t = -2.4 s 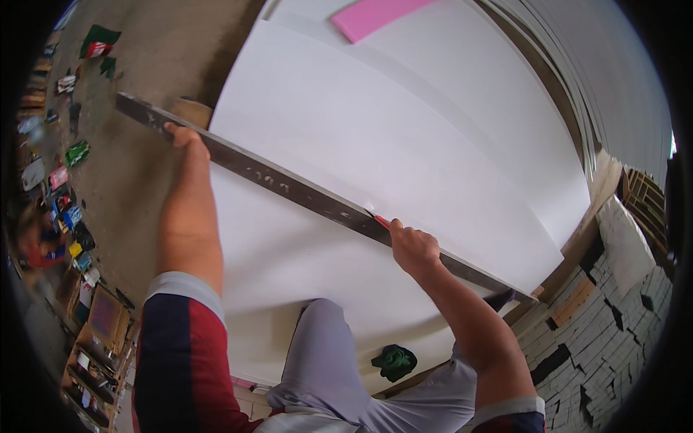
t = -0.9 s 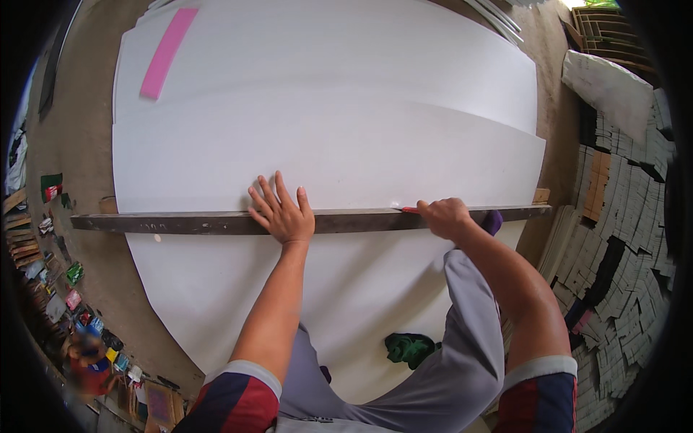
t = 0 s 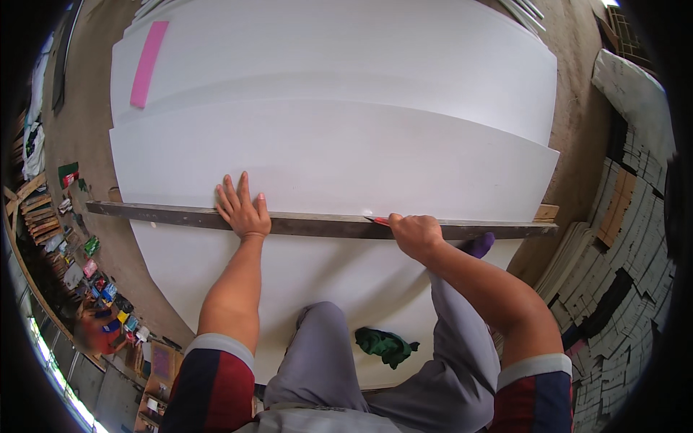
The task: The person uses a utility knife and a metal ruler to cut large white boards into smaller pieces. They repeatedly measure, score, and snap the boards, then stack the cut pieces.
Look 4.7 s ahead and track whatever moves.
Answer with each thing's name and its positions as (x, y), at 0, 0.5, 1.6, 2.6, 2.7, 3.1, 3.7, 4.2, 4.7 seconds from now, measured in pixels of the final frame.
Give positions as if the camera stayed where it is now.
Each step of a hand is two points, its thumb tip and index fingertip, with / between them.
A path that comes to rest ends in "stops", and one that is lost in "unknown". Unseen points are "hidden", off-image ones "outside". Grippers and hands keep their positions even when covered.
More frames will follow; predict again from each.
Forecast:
red utility knife: (381, 221) (461, 225) (548, 229) (339, 186) (334, 188) (338, 187) (331, 209) (221, 149) (166, 187)
long metal ruler: (323, 226) (355, 228) (370, 233) (275, 220) (273, 223) (264, 219) (268, 240) (314, 209) (314, 209)
large white board sheet: (352, 303) (352, 303) (352, 303) (352, 303) (352, 303) (352, 303) (352, 303) (352, 303) (213, 278)
left hand: (260, 195)/(244, 174) (251, 195)/(237, 175) (234, 193)/(222, 174) (274, 191)/(259, 168) (273, 194)/(257, 172) (278, 192)/(262, 169) (278, 212)/(255, 193) (191, 124)/(193, 116) (146, 194)/(135, 197)
right hand: (405, 230)/(405, 226) (481, 235)/(481, 231) (557, 239)/(558, 237) (353, 196)/(352, 193) (349, 196)/(348, 192) (351, 194)/(352, 190) (340, 219)/(345, 217) (230, 162)/(233, 150) (175, 194)/(167, 181)

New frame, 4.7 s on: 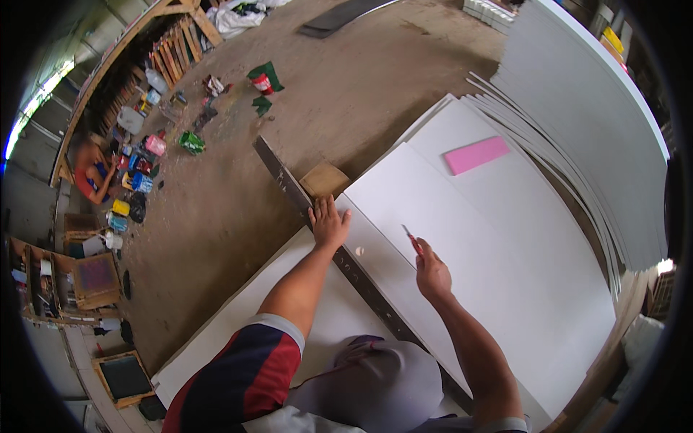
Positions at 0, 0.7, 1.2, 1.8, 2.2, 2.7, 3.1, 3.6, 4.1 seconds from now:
red utility knife: (415, 244) (357, 208) (427, 279) (490, 346) (469, 330) (507, 370) (524, 385) (508, 372) (522, 389)
large white board sheet: (319, 336) (323, 325) (318, 320) (420, 409) (425, 406) (392, 397) (389, 400) (395, 406) (399, 405)
left hand: (348, 210)/(329, 195) (348, 216)/(335, 206) (350, 200)/(333, 207) (438, 323)/(426, 301) (444, 320)/(434, 309) (444, 325)/(434, 305) (480, 369)/(474, 350) (483, 369)/(478, 359) (480, 369)/(476, 360)
right hand: (420, 258)/(420, 240) (370, 224)/(357, 202) (443, 293)/(430, 275) (498, 359)/(492, 346) (478, 343)/(472, 329) (512, 381)/(508, 370) (530, 393)/(526, 383) (513, 381)/(510, 372) (526, 396)/(523, 391)

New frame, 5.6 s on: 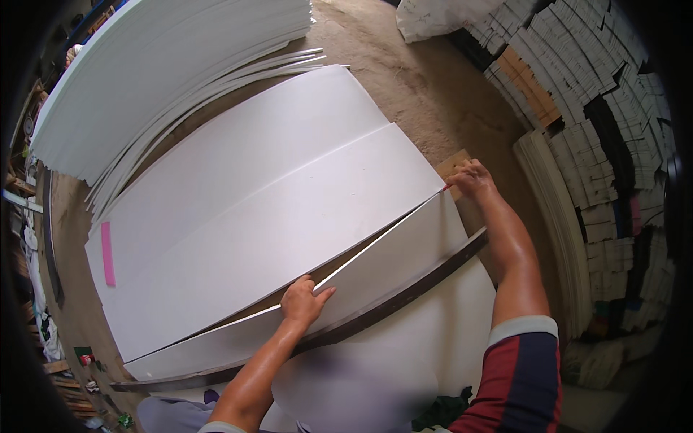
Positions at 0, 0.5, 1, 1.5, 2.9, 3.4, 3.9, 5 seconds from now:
red utility knife: (448, 185) (463, 165) (277, 286) (242, 352) (260, 344) (260, 344) (260, 344) hidden
long white board strip: (298, 225) (298, 225) (220, 256) (206, 272) (194, 261) (139, 230) (116, 192) (181, 157)
large white board sheet: (417, 346) (419, 340) (291, 380) (291, 380) (291, 380) (291, 380) (291, 380) hidden
left hand: (335, 289)/(311, 297) (331, 285)/(313, 275) (210, 315)/(205, 298) (205, 319)/(188, 299) (159, 317)/(156, 299) (115, 293)/(112, 275) (94, 267)/(86, 248) (116, 237)/(124, 222)
right hand: (460, 181)/(452, 185) (468, 170)/(469, 166) (300, 280)/(298, 268) (257, 332)/(256, 319) (297, 231)/(281, 217) (243, 190)/(224, 176) (200, 150)/(182, 136) (235, 135)/(228, 137)

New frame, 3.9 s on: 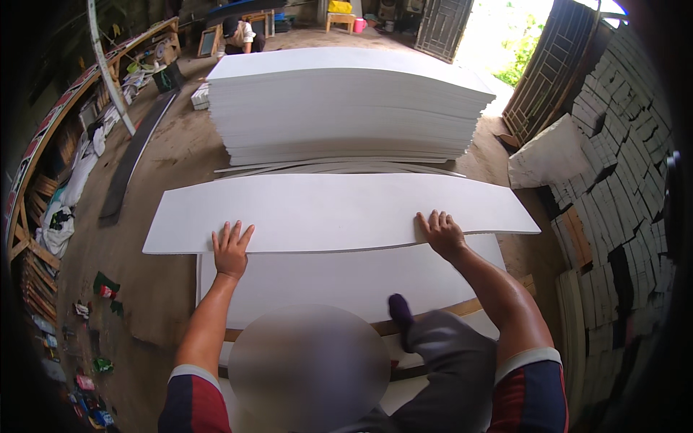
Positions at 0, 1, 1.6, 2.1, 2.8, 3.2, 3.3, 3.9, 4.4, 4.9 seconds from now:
long white board strip: (341, 212) (378, 189) (365, 173) (368, 100) (343, 45) (340, 69) (337, 68) (363, 63) (360, 64) (350, 65)
left hand: (242, 246)/(251, 226) (266, 233)/(277, 226) (268, 196)/(281, 188) (262, 119)/(276, 107) (278, 58)/(288, 45) (289, 89)/(295, 74) (288, 89)/(295, 74) (290, 90)/(289, 75) stops
right hand: (430, 228)/(421, 212) (415, 219)/(407, 218) (443, 193)/(435, 186) (469, 133)/(459, 121) (449, 71)/(438, 59) (437, 88)/(428, 81) (437, 88)/(428, 81) (413, 89)/(419, 77) stops

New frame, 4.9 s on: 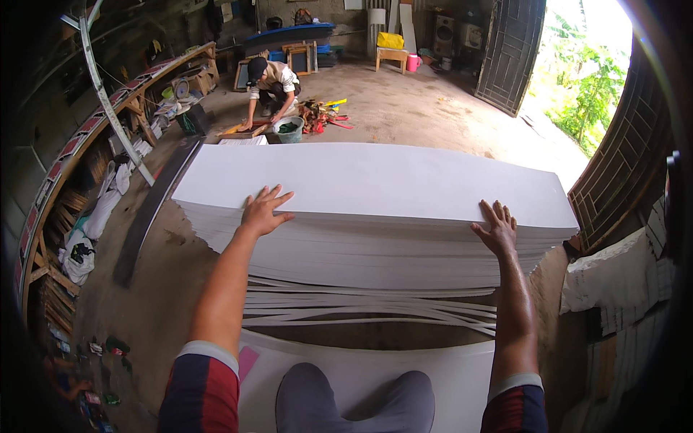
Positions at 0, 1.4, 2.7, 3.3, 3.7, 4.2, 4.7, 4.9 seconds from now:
long white board strip: (379, 181) (218, 155) stops
left hand: (295, 218)/(293, 194) (435, 372)/(449, 356) (451, 406)/(483, 396) (455, 397)/(491, 391) (470, 418)/(497, 410) unknown
right hand: (473, 225)/(485, 202) (474, 374)/(490, 370) (468, 403)/(480, 405) outside outside outside outside outside

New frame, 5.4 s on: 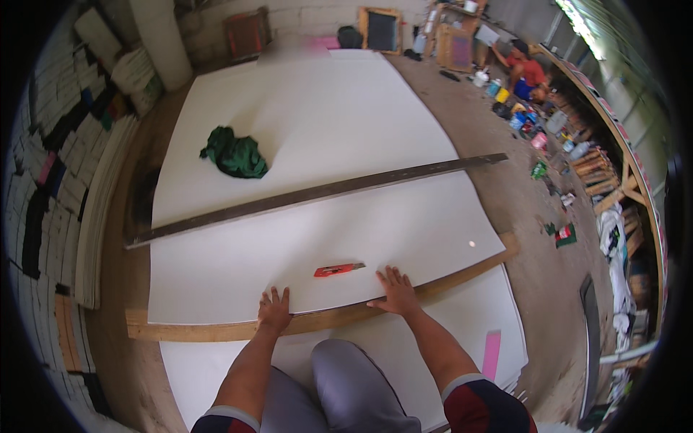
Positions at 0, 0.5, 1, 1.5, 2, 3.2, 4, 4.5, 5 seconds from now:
large white board sheet: (314, 162) (331, 159) (334, 163) (337, 162) (337, 164) (317, 176) (329, 180) (329, 190) (313, 194)
left hand: (296, 313)/(287, 288) (288, 322)/(289, 302) (290, 331)/(288, 310) (290, 330)/(287, 309) (291, 336)/(292, 314) (307, 345)/(303, 328) (292, 356)/(290, 336) (294, 362)/(292, 345) (301, 356)/(300, 340)
right hand: (378, 293)/(380, 270) (393, 305)/(386, 285) (390, 311)/(381, 295) (388, 310)/(381, 294) (390, 313)/(382, 295) (394, 322)/(389, 307) (414, 328)/(408, 311) (409, 336)/(405, 320) (421, 334)/(415, 318)

